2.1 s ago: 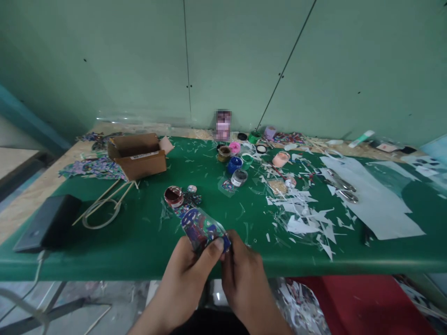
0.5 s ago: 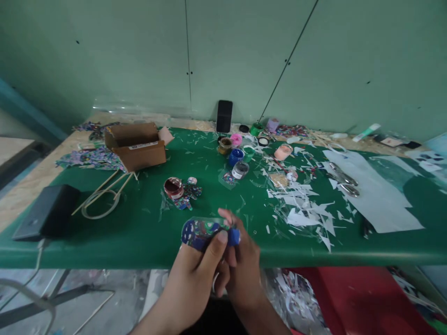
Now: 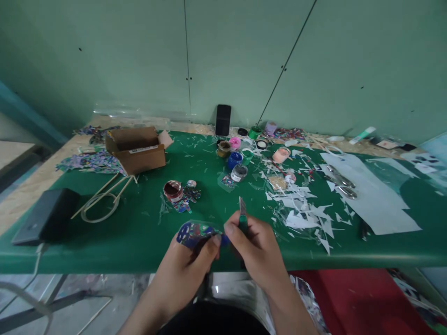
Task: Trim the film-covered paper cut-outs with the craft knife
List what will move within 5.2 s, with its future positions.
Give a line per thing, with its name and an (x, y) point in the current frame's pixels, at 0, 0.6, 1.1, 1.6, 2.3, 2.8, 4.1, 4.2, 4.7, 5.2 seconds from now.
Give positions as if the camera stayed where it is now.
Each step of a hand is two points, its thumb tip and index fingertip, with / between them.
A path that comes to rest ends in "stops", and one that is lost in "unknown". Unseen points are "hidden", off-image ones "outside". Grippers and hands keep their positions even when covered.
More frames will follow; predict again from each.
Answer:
purple patterned film-covered cut-out: (200, 235) (203, 232) (199, 226) (201, 224) (209, 227) (211, 230) outside outside outside outside
green-handled craft knife: (243, 221) (243, 223) (233, 244) (231, 243) hidden hidden hidden hidden outside hidden
left hand: (218, 235)/(211, 259) (217, 236)/(210, 258) (217, 227)/(206, 254) (215, 227)/(207, 258) (221, 230)/(209, 262) (224, 234)/(212, 268) outside outside outside outside
right hand: (224, 223)/(228, 240) (225, 226)/(229, 241) (226, 241)/(215, 247) (225, 238)/(218, 252) (232, 239)/(219, 241) (235, 245)/(222, 245) outside outside outside outside

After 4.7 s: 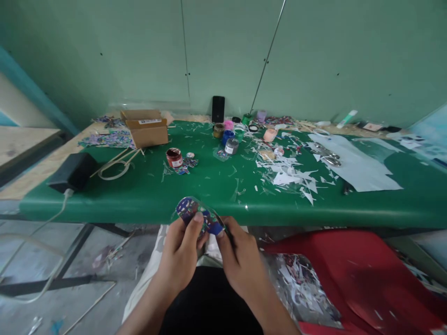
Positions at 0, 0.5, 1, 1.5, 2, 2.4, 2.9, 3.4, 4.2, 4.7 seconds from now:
purple patterned film-covered cut-out: (200, 215) (201, 223) (200, 225) (208, 232) (207, 237) (209, 243) (211, 241) (207, 243) (215, 246) (214, 249)
left hand: (205, 210)/(195, 238) (202, 218)/(198, 243) (206, 222)/(196, 246) (208, 226)/(203, 250) (211, 230)/(201, 255) (215, 233)/(204, 256) (206, 232)/(194, 264) (200, 225)/(198, 254) (216, 229)/(208, 255) (219, 227)/(211, 251)
right hand: (219, 232)/(209, 229) (216, 236)/(208, 244) (221, 240)/(209, 240) (221, 242)/(209, 238) (220, 245)/(207, 233) (214, 243)/(207, 230) (221, 249)/(207, 239) (219, 251)/(206, 248) (219, 244)/(211, 231) (218, 235)/(212, 223)

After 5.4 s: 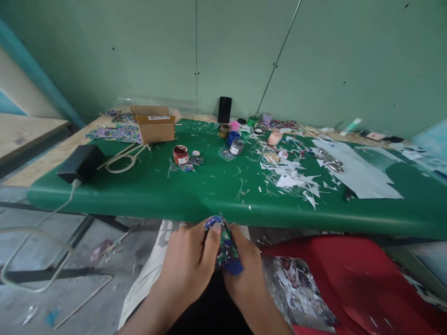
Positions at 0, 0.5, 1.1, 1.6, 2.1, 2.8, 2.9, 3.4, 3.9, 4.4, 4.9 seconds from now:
purple patterned film-covered cut-out: (224, 244) (224, 247) (237, 275) (223, 234) (206, 231) (191, 199) (193, 186) (201, 174) (205, 175) (209, 170) (214, 175)
green-handled craft knife: (228, 231) (233, 225) (238, 219) (253, 208) (240, 216) (238, 213) (240, 209) (239, 178) (246, 182) stops
left hand: (216, 223)/(209, 251) (218, 217)/(210, 241) (237, 233)/(229, 258) (227, 221)/(218, 231) (224, 219)/(221, 217) (211, 193)/(203, 202) (209, 181)/(204, 188) (202, 156)/(208, 155) (202, 155)/(201, 157) (205, 177)/(201, 177) (202, 170)/(199, 178)
right hand: (225, 247)/(214, 232) (222, 245)/(213, 241) (235, 217)/(226, 212) (247, 208)/(234, 216) (238, 217)/(234, 202) (242, 215)/(236, 200) (240, 208)/(236, 194) (231, 169)/(227, 170) (214, 177)/(212, 177) (219, 168)/(217, 168) (224, 172)/(220, 171)

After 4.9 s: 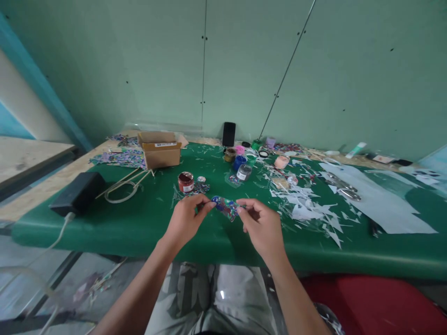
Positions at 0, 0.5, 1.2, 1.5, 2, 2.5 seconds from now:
purple patterned film-covered cut-out: (226, 207) (233, 203) (201, 187) (192, 188) (193, 195) (193, 195)
open red paint jar: (186, 182) (186, 182) (182, 180) (173, 175) (187, 181) (187, 181)
left hand: (214, 204)/(210, 212) (204, 200)/(199, 206) (186, 183)/(180, 172) (174, 176)/(168, 166) (178, 184)/(177, 179) (177, 188)/(178, 185)
right hand: (238, 207)/(234, 204) (246, 202)/(242, 200) (211, 185)/(208, 185) (197, 184)/(201, 186) (216, 210)/(201, 214) (280, 274)/(271, 274)

